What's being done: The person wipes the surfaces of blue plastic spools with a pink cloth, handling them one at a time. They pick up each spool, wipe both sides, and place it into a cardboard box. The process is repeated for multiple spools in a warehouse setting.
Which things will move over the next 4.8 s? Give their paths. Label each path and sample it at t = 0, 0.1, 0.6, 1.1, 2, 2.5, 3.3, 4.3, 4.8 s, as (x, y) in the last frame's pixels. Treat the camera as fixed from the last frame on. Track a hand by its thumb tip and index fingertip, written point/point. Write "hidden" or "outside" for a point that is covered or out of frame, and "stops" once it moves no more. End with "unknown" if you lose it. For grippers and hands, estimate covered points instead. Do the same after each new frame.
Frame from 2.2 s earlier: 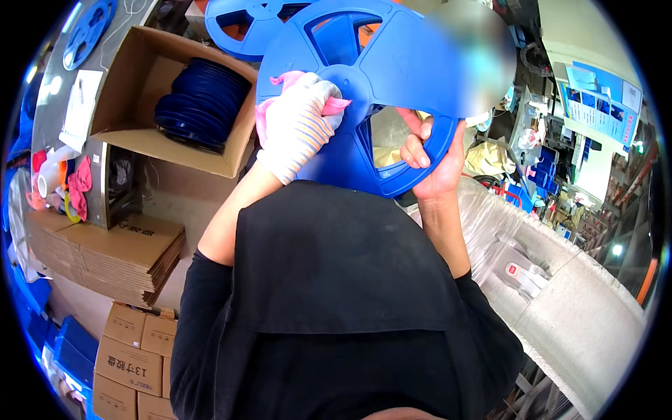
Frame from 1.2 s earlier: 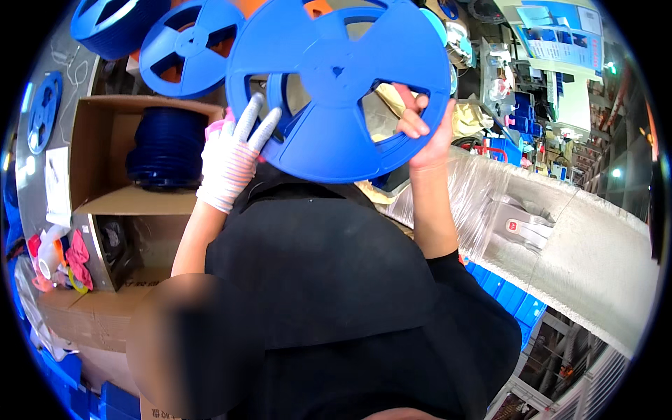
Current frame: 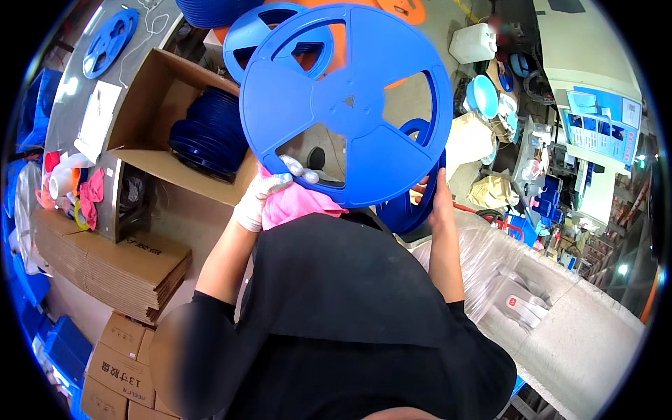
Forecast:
pink cloth: (296, 204) (294, 205) (291, 209) (296, 214) (333, 148) (272, 179) (263, 224) (217, 208) (233, 180)
blue plastic spool: (348, 102) (347, 104) (350, 110) (372, 136) (380, 168) (390, 168) (324, 127) (178, 178) (199, 151)
blue plastic spool: (412, 184) (412, 182) (423, 145) (398, 164) (397, 162) (396, 161) (401, 137) (389, 149) (379, 135)
left hand: (292, 178)/(298, 169) (291, 179)/(298, 168) (292, 184)/(299, 174) (301, 191)/(310, 183) (343, 165)/(359, 155) (276, 167)/(285, 160) (264, 196)/(271, 185) (197, 189)/(193, 195) (225, 156)/(204, 146)
right hand: (447, 168)/(424, 180) (446, 166)/(424, 179) (466, 164)/(441, 157) (461, 175)/(443, 150) (465, 198)/(446, 193) (469, 202)/(451, 194) (451, 143)/(418, 139) (446, 169)/(427, 178) (471, 174)/(449, 187)

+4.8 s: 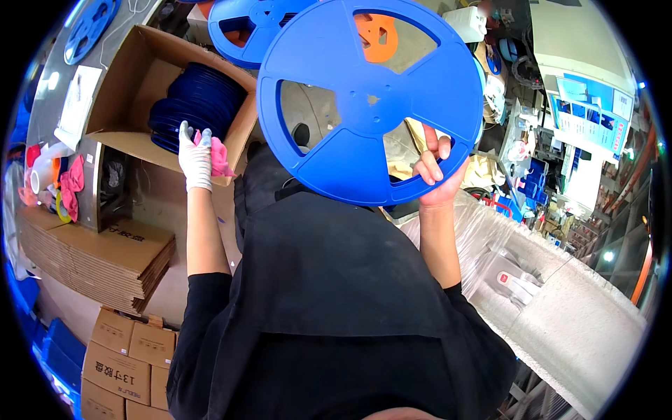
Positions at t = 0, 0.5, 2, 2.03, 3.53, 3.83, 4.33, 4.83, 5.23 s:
pink cloth: (216, 155) (221, 130) hidden hidden (221, 225) (224, 192) (201, 165) (227, 116) (252, 171)
blue plastic spool: (373, 101) (356, 87) (346, 88) (345, 88) (146, 166) (154, 153) (138, 143) (185, 95) (192, 90)
left hand: (208, 130)/(185, 121) (242, 133)/(246, 106) (255, 149)/(270, 126) (255, 149)/(270, 126) (194, 202)/(196, 200) (205, 192)/(206, 190) (191, 170)/(190, 168) (213, 103)/(212, 109) (228, 159)/(226, 160)
right hand: (467, 142)/(446, 154) (454, 123)/(437, 135) (450, 111)/(435, 122) (449, 110)/(433, 120) (254, 110)/(255, 113) (215, 90)/(222, 71) (208, 128)/(204, 110) (224, 139)/(221, 131) (243, 124)/(234, 119)

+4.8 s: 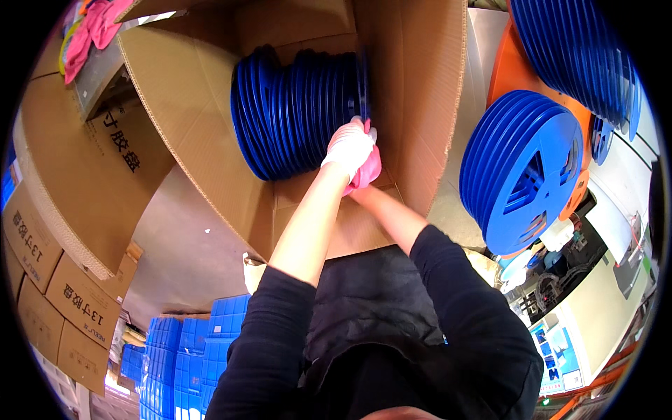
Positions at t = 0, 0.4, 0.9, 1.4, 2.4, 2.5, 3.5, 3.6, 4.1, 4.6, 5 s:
pink cloth: (366, 166) (327, 242) (314, 272) (315, 290) outside outside (396, 380) (413, 383) (433, 406) outside (327, 368)
blue plastic spool: (363, 94) (379, 104) hidden hidden hidden hidden hidden hidden hidden hidden hidden
stack of blue plastic spools: (528, 171) (528, 171) (522, 167) (546, 217) outside outside outside outside (506, 402) (496, 392) (495, 387)
blue plastic spool: hidden hidden hidden hidden hidden hidden hidden hidden hidden (494, 408) (458, 337)
left hand: (371, 133)/(357, 131) (315, 204)/(310, 194) (304, 242)/(300, 233) (319, 294)/(316, 272) outside outside (354, 375)/(404, 392) (369, 378)/(420, 394) (397, 404)/(433, 410) outside/(410, 413) (333, 372)/(348, 341)
right hand: (330, 167)/(333, 149) (387, 234)/(383, 214) (455, 116)/(467, 115) (493, 213)/(494, 198) outside outside outside outside outside (545, 392)/(538, 391) (524, 391)/(520, 387)

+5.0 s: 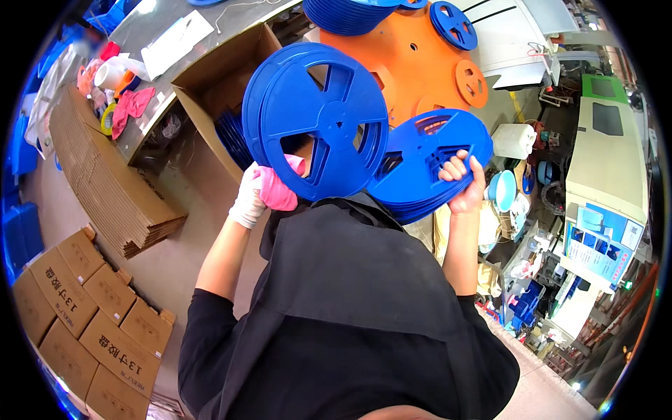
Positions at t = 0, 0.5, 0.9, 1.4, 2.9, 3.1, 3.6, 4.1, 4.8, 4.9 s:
pink cloth: (277, 187) (336, 179) (246, 182) (248, 191) (245, 198) (236, 189) (292, 143) (274, 159) (284, 142) (283, 142)
stack of blue plastic spools: (428, 163) (384, 123) (395, 143) (418, 161) (407, 155) (408, 158) (415, 163) (403, 129) (393, 139) (392, 139)
blue plastic spool: (328, 124) (354, 104) (285, 109) (305, 104) (284, 109) (238, 126) (279, 97) hidden hidden hidden
left hand: (271, 169)/(278, 158) (340, 172)/(347, 152) (248, 161)/(257, 156) (267, 182)/(261, 177) (250, 182)/(253, 173) (228, 172)/(237, 163) (291, 136)/(289, 128) (279, 163)/(262, 136) (288, 170)/(296, 146) (288, 171)/(297, 148)
right hand: (472, 156)/(460, 154) (362, 146)/(364, 133) (428, 137)/(415, 128) (456, 162)/(447, 164) (445, 166)/(438, 161) (448, 171)/(438, 165) (450, 182)/(445, 177) (481, 174)/(472, 173) (472, 164)/(459, 168) (473, 165)/(460, 167)

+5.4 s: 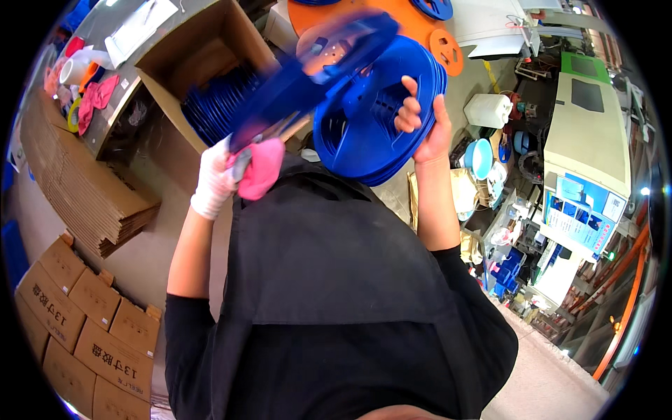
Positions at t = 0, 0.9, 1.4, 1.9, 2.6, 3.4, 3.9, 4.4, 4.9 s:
pink cloth: (259, 168) (222, 188) (220, 188) (221, 190) (240, 179) (234, 182) (263, 128) (257, 154) (254, 112)
stack of blue plastic spools: (380, 110) (408, 99) (412, 91) (418, 97) (392, 133) (391, 130) (398, 126) (397, 96) (362, 85)
blue plastic spool: (313, 82) (220, 78) (216, 83) (220, 78) (245, 65) (219, 102) (246, 82) hidden hidden
left hand: (247, 153)/(254, 136) (180, 173)/(198, 161) (179, 173)/(195, 163) (183, 175)/(195, 162) (195, 164)/(215, 145) (204, 170)/(208, 160) (250, 113)/(251, 111) (252, 143)/(236, 127) (270, 146)/(289, 124)
right hand: (446, 97)/(409, 82) (408, 167)/(396, 149) (358, 166)/(368, 146) (359, 156)/(372, 137) (430, 121)/(416, 122) (422, 127)/(408, 125) (423, 135)/(411, 134) (469, 133)/(451, 129) (473, 131)/(453, 128)

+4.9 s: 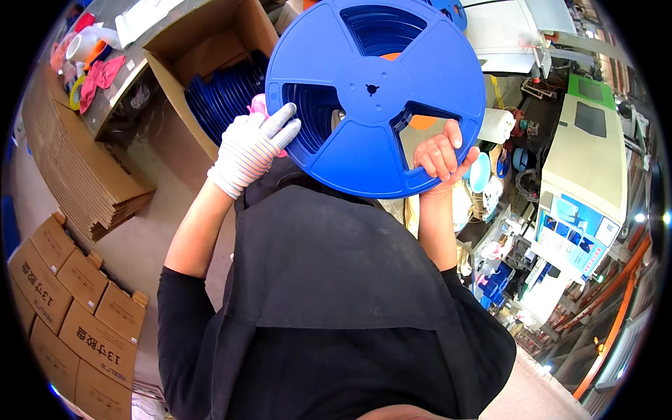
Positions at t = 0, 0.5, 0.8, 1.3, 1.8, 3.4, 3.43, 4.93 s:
pink cloth: (260, 108) (254, 113) (263, 185) (257, 179) (248, 169) (241, 171) (239, 170) (205, 178)
stack of blue plastic spools: (374, 92) (374, 108) (397, 120) (392, 142) (390, 135) (375, 58) (369, 58) (356, 62)
blue plastic spool: (372, 90) (359, 90) (317, 78) (297, 57) (273, 44) hidden hidden hidden
open cardboard box: (223, 79) (223, 79) (223, 79) (223, 79) (223, 79) (223, 79) (223, 79) (222, 102)
left hand: (274, 144)/(295, 123) (264, 143)/(281, 123) (253, 158)/(263, 142) (222, 146)/(244, 128) (208, 137)/(225, 119) (229, 160)/(218, 160) (224, 159)/(213, 160) (190, 151)/(188, 158)
right hand: (479, 150)/(460, 145) (471, 130)/(445, 114) (436, 110)/(415, 106) (423, 132)/(407, 129) (421, 127)/(406, 126) (343, 91)/(354, 81) (336, 90)/(348, 80) (278, 73)/(282, 68)

